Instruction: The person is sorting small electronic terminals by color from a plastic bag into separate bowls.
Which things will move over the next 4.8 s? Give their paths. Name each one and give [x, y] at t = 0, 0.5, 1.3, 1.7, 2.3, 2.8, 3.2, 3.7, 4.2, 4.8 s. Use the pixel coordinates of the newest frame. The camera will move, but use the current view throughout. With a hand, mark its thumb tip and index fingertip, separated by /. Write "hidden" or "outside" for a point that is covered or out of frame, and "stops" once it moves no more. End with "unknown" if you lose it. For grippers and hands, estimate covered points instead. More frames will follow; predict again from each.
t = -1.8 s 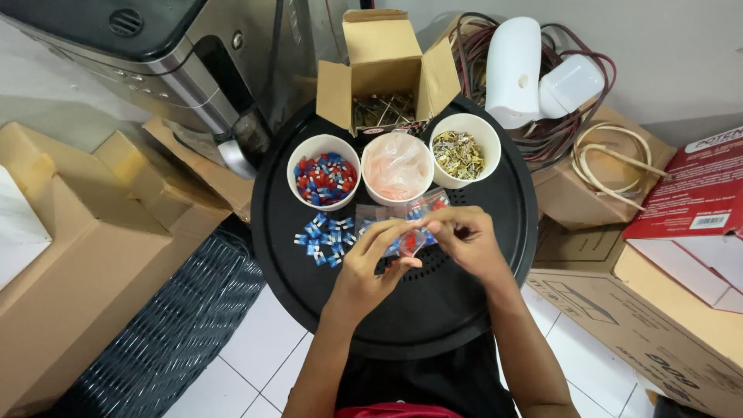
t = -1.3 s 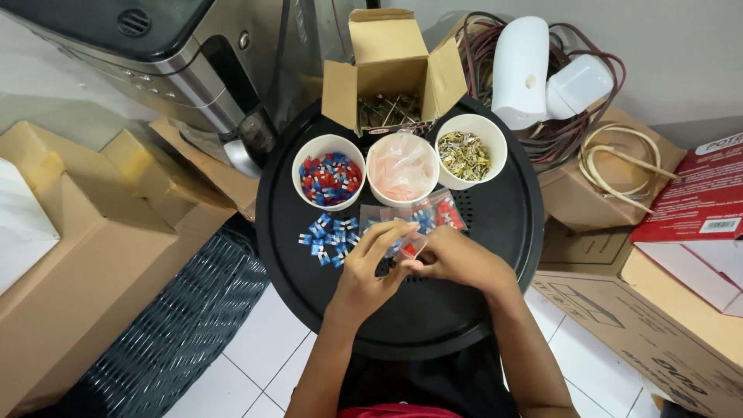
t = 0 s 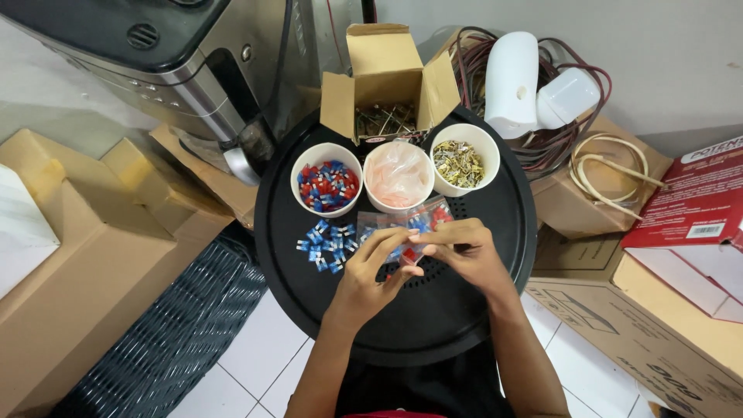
small clear bag of red terminals: [410, 252] [401, 249] [405, 248] [405, 249] [407, 248] [421, 253] [422, 261] [425, 269] [417, 271] [415, 270]
left hand: [424, 268]/[415, 232] [416, 265]/[405, 228] [421, 263]/[410, 226] [421, 264]/[410, 228] [398, 264]/[401, 231] [412, 256]/[408, 246] [410, 258]/[411, 250] [420, 265]/[416, 260] [395, 247]/[392, 250] [416, 281]/[413, 271]
right hand: [420, 246]/[414, 239] [402, 284]/[424, 276] [397, 290]/[420, 282] [426, 236]/[432, 222] [426, 255]/[420, 223] [437, 245]/[436, 238] [438, 259]/[441, 246] [431, 265]/[439, 233] [430, 269]/[419, 235] [424, 274]/[425, 251]

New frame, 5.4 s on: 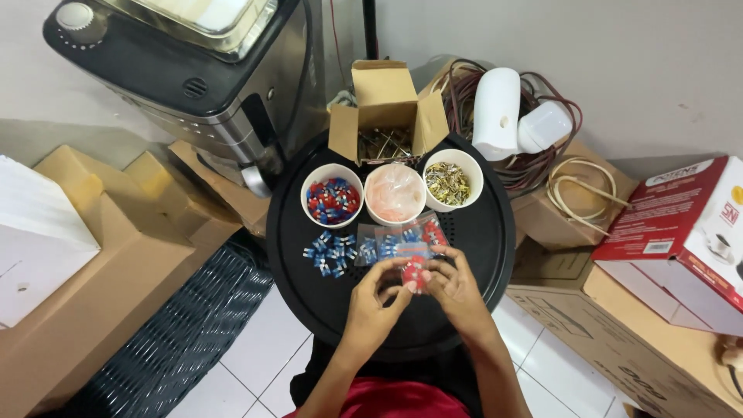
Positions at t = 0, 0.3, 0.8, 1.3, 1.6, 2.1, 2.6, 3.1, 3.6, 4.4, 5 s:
small clear bag of red terminals: [413, 269] [416, 273] [406, 279] [368, 239] [363, 236] [365, 239] hidden hidden hidden hidden [362, 241]
left hand: [413, 284]/[409, 262] [418, 289]/[409, 270] [402, 292]/[402, 273] [356, 252]/[356, 232] [350, 241]/[350, 220] [349, 238]/[350, 220] [328, 264]/[316, 244] [314, 250]/[312, 237] [310, 258]/[311, 233] [331, 251]/[321, 236] [402, 266]/[403, 249]
right hand: [424, 276]/[431, 250] [424, 273]/[432, 263] [415, 280]/[413, 266] [370, 242]/[368, 227] [365, 231]/[362, 219] [368, 231]/[363, 218] [344, 248]/[330, 227] [336, 233]/[328, 229] [348, 244]/[332, 233] [341, 241]/[335, 230] [419, 260]/[419, 247]

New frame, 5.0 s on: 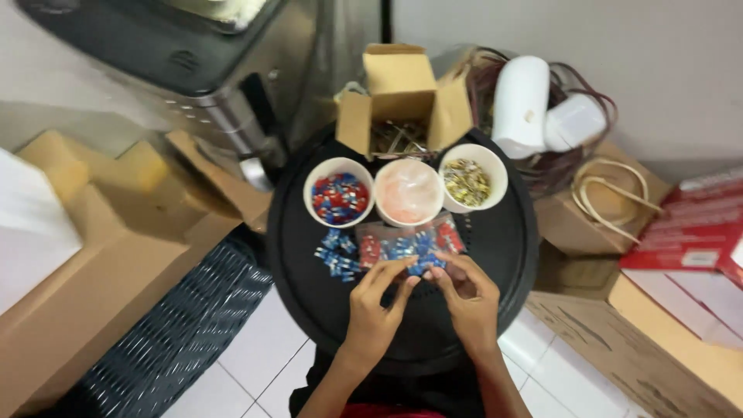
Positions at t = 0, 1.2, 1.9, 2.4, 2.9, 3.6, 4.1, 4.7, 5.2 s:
blue terminal: [414, 268] [413, 287] hidden hidden hidden hidden hidden hidden hidden
blue terminal: [435, 264] [421, 287] hidden hidden hidden hidden hidden hidden hidden
blue terminal: hidden hidden hidden hidden hidden [343, 256] [429, 277] [415, 289] hidden
blue terminal: hidden hidden hidden hidden hidden [362, 252] [448, 275] [425, 288] hidden
left hand: [417, 279]/[417, 258] [422, 293]/[421, 271] [315, 248]/[310, 227] [310, 261]/[315, 242] [313, 254]/[313, 242] [338, 258]/[345, 247] [431, 284]/[435, 267] [415, 300]/[418, 276] [407, 282]/[409, 265]
right hand: [435, 271]/[435, 255] [429, 283]/[426, 272] [330, 234]/[327, 229] [341, 257]/[338, 247] [337, 254]/[333, 254] [367, 257]/[362, 238] [450, 285]/[446, 263] [427, 295]/[421, 276] [431, 271]/[428, 258]

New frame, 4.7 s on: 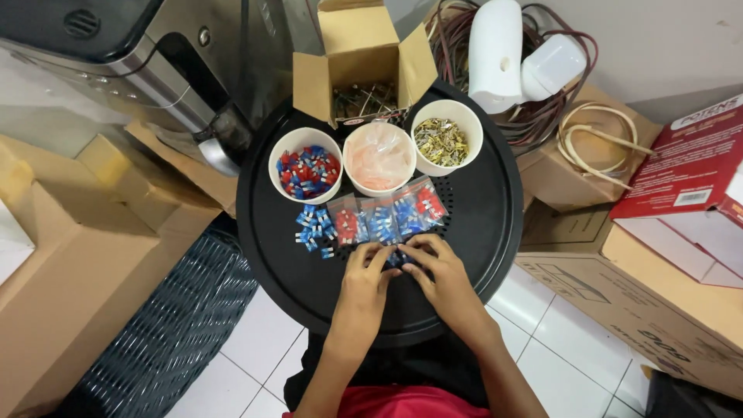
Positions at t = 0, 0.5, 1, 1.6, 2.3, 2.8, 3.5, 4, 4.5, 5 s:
blue terminal: hidden hidden hidden hidden hidden [283, 236] [329, 228] [388, 231] [403, 250] hidden
blue terminal: hidden hidden hidden hidden hidden [304, 229] [358, 225] [414, 232] [417, 250] hidden
left hand: [393, 271]/[395, 246] [376, 252]/[377, 235] [287, 234]/[285, 216] [295, 244]/[287, 218] [289, 235]/[292, 231] [283, 240]/[288, 224] [330, 234]/[330, 216] [393, 240]/[393, 220] [404, 260]/[403, 240] [399, 250]/[399, 235]
right hand: [406, 265]/[398, 246] [402, 239]/[399, 226] [313, 215]/[306, 205] [323, 237]/[307, 215] [305, 227]/[294, 221] [305, 240]/[294, 222] [359, 234]/[354, 219] [412, 241]/[408, 221] [413, 257]/[411, 244] [420, 242]/[415, 231]

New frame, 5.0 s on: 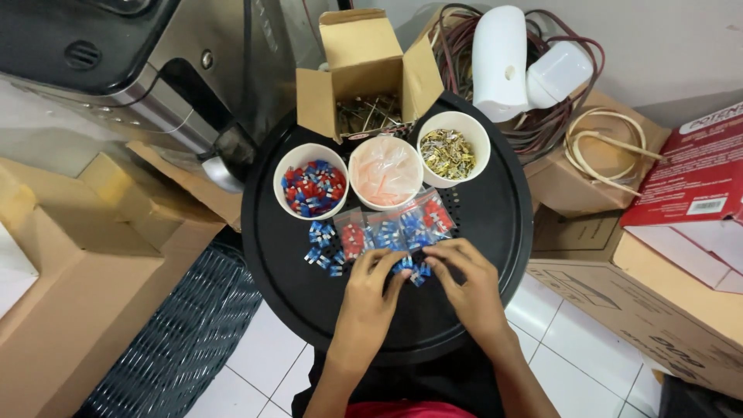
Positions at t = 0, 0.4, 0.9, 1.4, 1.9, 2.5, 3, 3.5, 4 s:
blue terminal: hidden hidden hidden hidden hidden hidden [286, 265] [313, 260] [343, 255]
blue terminal: hidden hidden hidden hidden hidden [308, 256] [313, 260] [325, 246] [365, 247]
left hand: [408, 270]/[407, 253] [351, 251]/[352, 232] [293, 264]/[282, 243] [289, 289]/[297, 249] [298, 274]/[301, 250] [290, 265]/[291, 256] [297, 268]/[290, 247] [306, 268]/[301, 246] [351, 262]/[345, 246]
right hand: [429, 260]/[424, 249] [387, 233]/[386, 220] [305, 246]/[297, 237] [327, 262]/[311, 250] [323, 261]/[309, 246] [313, 266]/[304, 248] [311, 273]/[311, 258] [326, 258]/[323, 243] [362, 257]/[363, 243]

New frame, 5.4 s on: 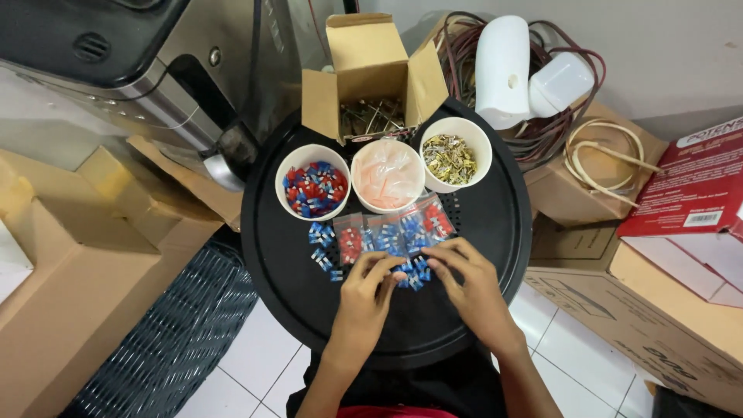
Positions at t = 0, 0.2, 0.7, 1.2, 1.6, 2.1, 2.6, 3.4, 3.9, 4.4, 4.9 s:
blue terminal: hidden hidden hidden hidden hidden hidden hidden [378, 259] [407, 275] hidden hidden
blue terminal: hidden hidden hidden hidden hidden hidden hidden [398, 261] [415, 275] hidden hidden
left hand: [403, 275]/[405, 261] [384, 263]/[391, 245] [302, 253]/[307, 224] [284, 267]/[290, 246] [299, 277]/[307, 261] [299, 278]/[305, 264] [289, 267]/[297, 261] [382, 267]/[386, 248] [401, 283]/[407, 265] [405, 256]/[409, 236] [392, 163]/[395, 142]
right hand: [430, 263]/[419, 249] [428, 244]/[421, 232] [337, 233]/[331, 225] [307, 269]/[301, 262] [319, 277]/[315, 270] [324, 285]/[308, 263] [317, 276]/[312, 269] [400, 273]/[394, 254] [411, 283]/[408, 264] [426, 249]/[421, 238] [416, 191]/[412, 166]

